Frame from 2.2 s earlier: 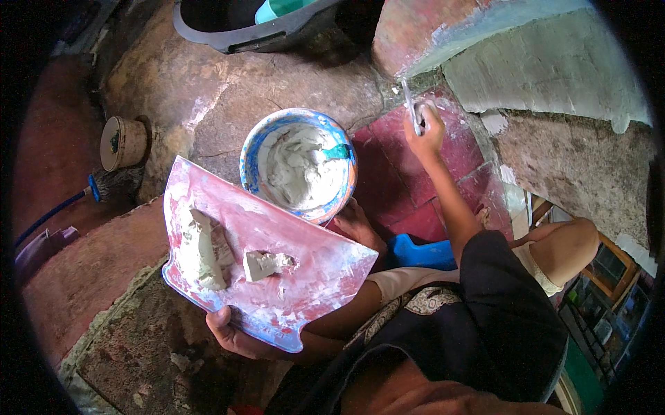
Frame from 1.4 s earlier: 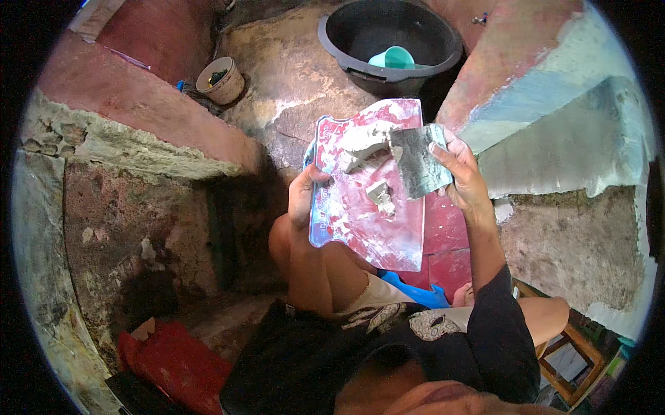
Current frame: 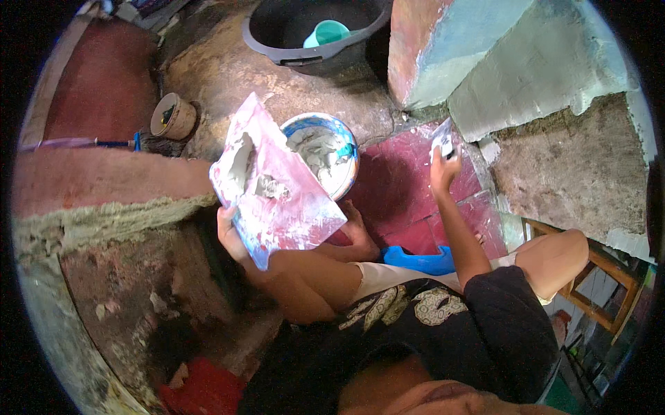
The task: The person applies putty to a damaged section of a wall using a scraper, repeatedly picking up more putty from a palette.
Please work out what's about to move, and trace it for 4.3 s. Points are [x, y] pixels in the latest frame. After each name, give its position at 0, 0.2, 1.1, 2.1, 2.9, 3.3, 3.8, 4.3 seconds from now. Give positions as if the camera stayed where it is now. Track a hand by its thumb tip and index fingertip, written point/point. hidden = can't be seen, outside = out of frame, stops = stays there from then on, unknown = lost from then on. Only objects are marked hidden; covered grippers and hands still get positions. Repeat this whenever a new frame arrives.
pink and blue plastic putty palette: [270, 185] [265, 200] [257, 211] [258, 201] [255, 205] [255, 207] hidden hidden
flat metal putty scraper: [444, 137] [427, 120] [410, 105] [398, 84] [413, 114] [403, 111] [392, 111] [402, 116]
left hand: [230, 205]/[238, 192] [221, 228]/[228, 211] [211, 228]/[229, 209] [214, 220]/[230, 198] [214, 224]/[225, 205] [213, 223]/[221, 206] unknown
right hand: [441, 146]/[447, 145] [417, 126]/[424, 125] [401, 102]/[410, 103] [386, 72]/[405, 74] [406, 116]/[414, 117] [395, 110]/[404, 112] [383, 109]/[396, 112] [394, 117]/[403, 119]

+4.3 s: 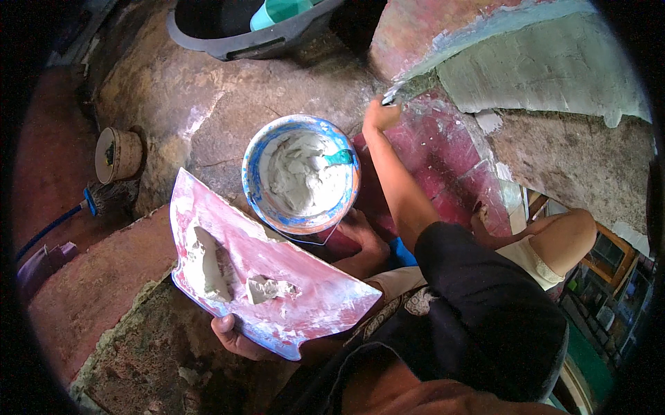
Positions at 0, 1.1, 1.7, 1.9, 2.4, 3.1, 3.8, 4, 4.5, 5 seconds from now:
pink and blue plastic putty palette: hidden [265, 272] [265, 273] [264, 273] [265, 270] [306, 232] [366, 256] [354, 234] [303, 242] [308, 238]
flat metal putty scraper: [392, 93] [396, 96] [392, 94] [385, 96] [393, 99] [423, 104] [467, 176] [454, 224] [416, 114] [410, 99]
right hand: [383, 96]/[392, 97] [384, 99]/[396, 98] [382, 98]/[392, 97] [375, 99]/[387, 96] [380, 105]/[398, 102] [443, 101]/[441, 81] [480, 162]/[456, 128] [463, 210]/[435, 176] [435, 119]/[428, 112] [424, 102]/[418, 98]

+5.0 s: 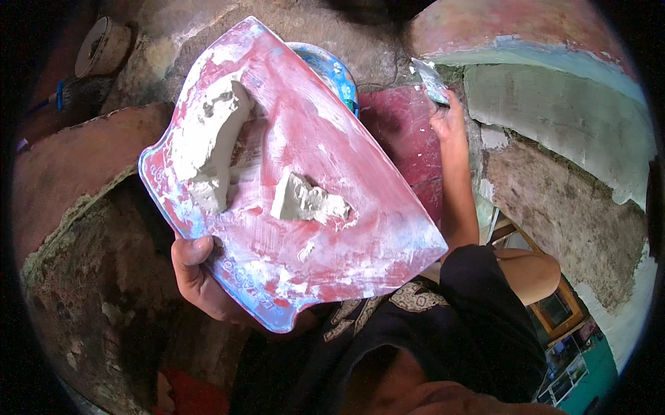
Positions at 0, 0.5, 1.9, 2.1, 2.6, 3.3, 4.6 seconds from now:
pink and blue plastic putty palette: [283, 182] [285, 180] [299, 173] [299, 172] [297, 172] [272, 195] [272, 195]
flat metal putty scraper: [430, 81] [435, 75] [449, 68] [435, 85] [425, 82] [417, 73] [428, 76]
left hand: [195, 241]/[201, 191] [197, 238]/[208, 189] [218, 230]/[215, 176] [213, 228]/[224, 178] [213, 226]/[221, 179] [194, 242]/[199, 196] [194, 250]/[199, 193]
right hand: [444, 90]/[438, 84] [447, 82]/[438, 76] [456, 74]/[448, 60] [443, 83]/[433, 73] [432, 85]/[432, 83] [407, 76]/[413, 82] [414, 76]/[420, 81]

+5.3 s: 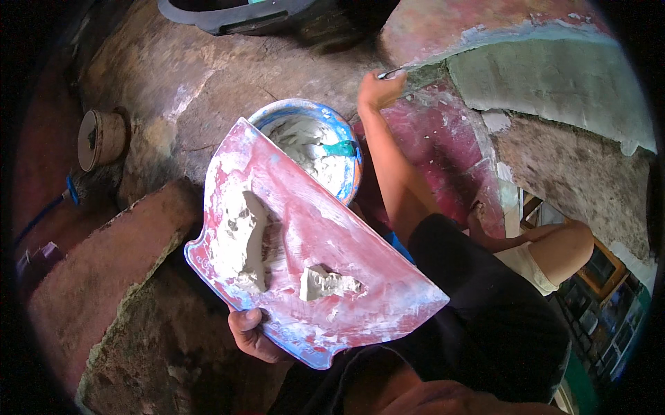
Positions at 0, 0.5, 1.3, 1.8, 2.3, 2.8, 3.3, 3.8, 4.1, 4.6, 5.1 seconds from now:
pink and blue plastic putty palette: [302, 254] [302, 251] [304, 249] [311, 240] [314, 239] stops
flat metal putty scraper: [393, 73] [411, 82] [399, 78] [418, 81] [426, 89] [404, 78] [400, 87] [399, 87] [400, 79] [399, 81] [414, 86]
left hand: [248, 312]/[236, 267] [248, 312]/[240, 265] [252, 312]/[244, 267] [255, 312]/[242, 265] [259, 313]/[241, 264] [265, 308]/[251, 272] [264, 313]/[254, 274] [273, 310]/[244, 261] [262, 310]/[252, 267] stops
right hand: [382, 71]/[397, 73] [399, 87]/[408, 89] [395, 89]/[405, 90] [421, 86]/[429, 84] [430, 98]/[437, 92] [407, 85]/[412, 80] [403, 98]/[406, 88] [404, 99]/[406, 87] [405, 91]/[407, 78] [407, 94]/[406, 80] [415, 97]/[418, 87]

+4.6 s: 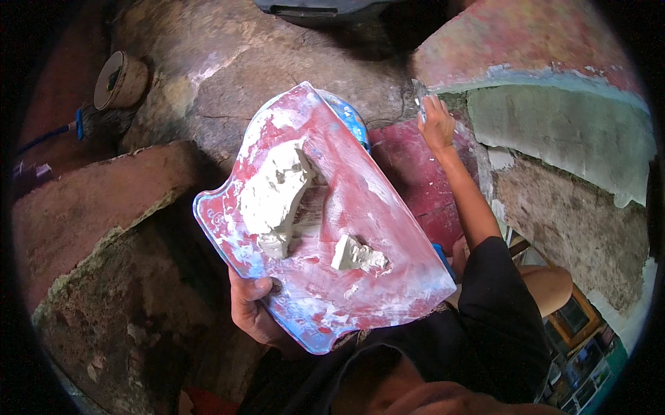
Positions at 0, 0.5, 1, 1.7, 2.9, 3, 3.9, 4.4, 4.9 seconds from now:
pink and blue plastic putty palette: [320, 222] [320, 224] [316, 227] [313, 225] [327, 227] [326, 227] [334, 229] [339, 228] [334, 226]
flat metal putty scraper: [420, 101] [433, 108] [426, 108] [449, 104] [454, 113] [446, 117] [442, 114] [455, 124] [526, 153]
left hand: [256, 283]/[251, 237] [254, 283]/[249, 237] [254, 291]/[245, 249] [249, 284]/[235, 241] [262, 285]/[245, 242] [263, 285]/[244, 243] [272, 288]/[257, 251] [275, 286]/[262, 249] [271, 261]/[271, 218]
right hand: [424, 114]/[426, 101] [432, 118]/[437, 110] [434, 119]/[441, 114] [457, 111]/[461, 108] [460, 122]/[465, 117] [454, 125]/[461, 122] [443, 119]/[450, 120] [454, 133]/[461, 134] [544, 164]/[540, 138]

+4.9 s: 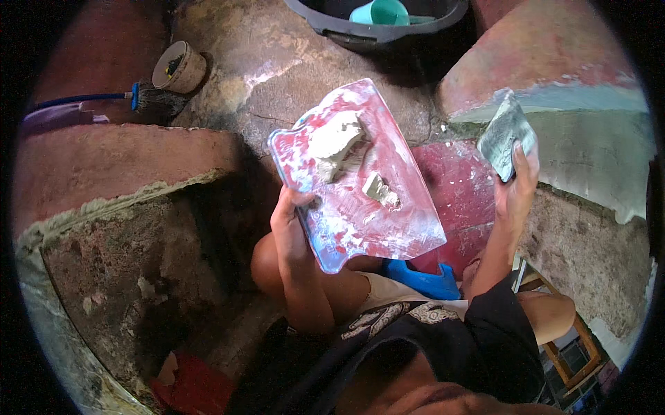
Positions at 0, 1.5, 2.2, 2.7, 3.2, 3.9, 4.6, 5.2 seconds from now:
pink and blue plastic putty palette: [356, 178] [372, 215] [384, 191] [357, 127] [312, 140] [277, 169] [278, 174] [282, 172]
flat metal putty scraper: [506, 137] [542, 182] [487, 179] [512, 165] [452, 142] [444, 121] [436, 118] [440, 100]
left hand: [305, 194]/[311, 168] [307, 196]/[320, 188] [342, 145]/[347, 153] [297, 115]/[309, 110] [249, 162]/[249, 153] [204, 182]/[219, 168] [206, 186]/[220, 172] [209, 186]/[223, 172]
right hand: [519, 141]/[518, 126] [570, 174]/[574, 155] [490, 167]/[496, 143] [524, 168]/[524, 149] [446, 143]/[449, 142] [436, 121]/[435, 126] [428, 110]/[433, 117] [430, 87]/[436, 98]

